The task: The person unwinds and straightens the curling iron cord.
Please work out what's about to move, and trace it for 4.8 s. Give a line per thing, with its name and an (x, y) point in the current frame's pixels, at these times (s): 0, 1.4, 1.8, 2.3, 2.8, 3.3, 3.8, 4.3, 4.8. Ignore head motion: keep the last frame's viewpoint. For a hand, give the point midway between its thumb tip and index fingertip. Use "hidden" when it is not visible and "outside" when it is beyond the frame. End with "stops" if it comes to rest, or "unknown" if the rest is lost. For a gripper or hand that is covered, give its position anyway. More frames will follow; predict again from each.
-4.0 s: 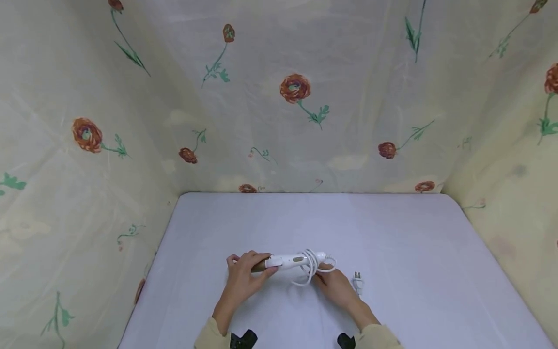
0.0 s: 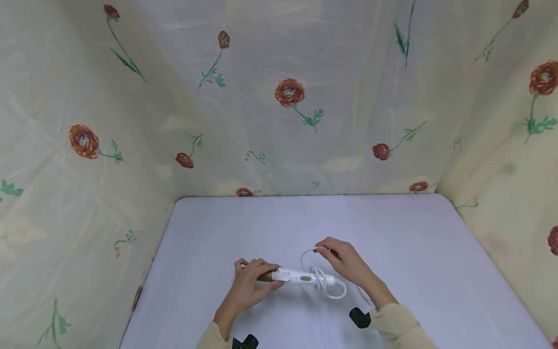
white curling iron with cord: (287, 276) (278, 266) (275, 261) (275, 259) (274, 257) (271, 257) (273, 261) (274, 266) (277, 273)
left hand: (293, 268) (285, 260) (282, 257) (281, 256) (281, 254) (279, 255) (280, 258) (281, 261) (283, 266)
right hand: (324, 246) (313, 276) (313, 282) (324, 269) (320, 267) (307, 283) (311, 276) (315, 262) (315, 249)

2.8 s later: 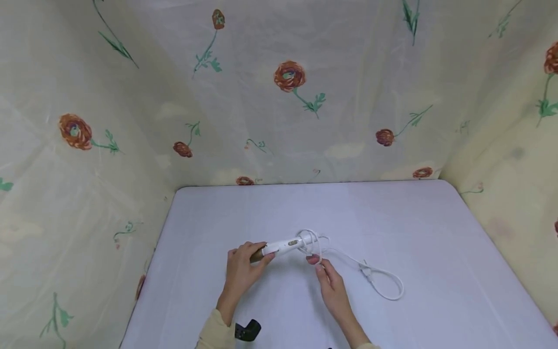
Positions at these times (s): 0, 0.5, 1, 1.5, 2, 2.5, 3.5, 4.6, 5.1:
white curling iron with cord: (276, 247) (273, 247) (274, 251) (275, 256) (278, 263) (279, 269) (283, 260) (277, 250) (274, 248)
left hand: (282, 244) (280, 245) (281, 248) (282, 251) (284, 256) (284, 261) (287, 253) (283, 244) (281, 244)
right hand: (322, 257) (308, 273) (313, 267) (316, 252) (316, 239) (318, 229) (319, 254) (298, 276) (299, 284)

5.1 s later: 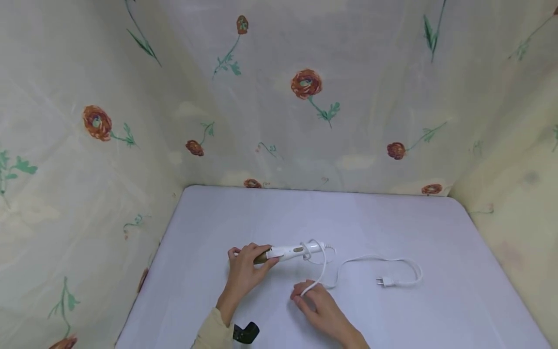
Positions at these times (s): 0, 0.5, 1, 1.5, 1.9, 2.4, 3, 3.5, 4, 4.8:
white curling iron with cord: (279, 252) (275, 249) (271, 247) (270, 249) (273, 257) (276, 266) (277, 269) (278, 264) (276, 256) (275, 252)
left hand: (287, 249) (283, 246) (278, 245) (278, 247) (280, 253) (282, 260) (283, 263) (284, 259) (282, 253) (281, 249)
right hand: (303, 290) (312, 287) (323, 282) (326, 277) (333, 257) (333, 235) (329, 239) (321, 260) (311, 275) (306, 287)

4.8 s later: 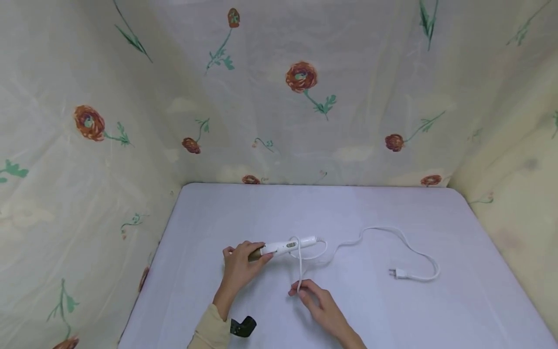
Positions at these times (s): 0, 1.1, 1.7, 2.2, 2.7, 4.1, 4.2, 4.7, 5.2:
white curling iron with cord: (274, 248) (275, 251) (275, 253) (278, 255) (278, 259) (280, 259) (279, 257) (277, 242) (282, 246)
right hand: (306, 282) (313, 284) (321, 270) (322, 257) (323, 247) (318, 256) (317, 260) (319, 279) (324, 295)

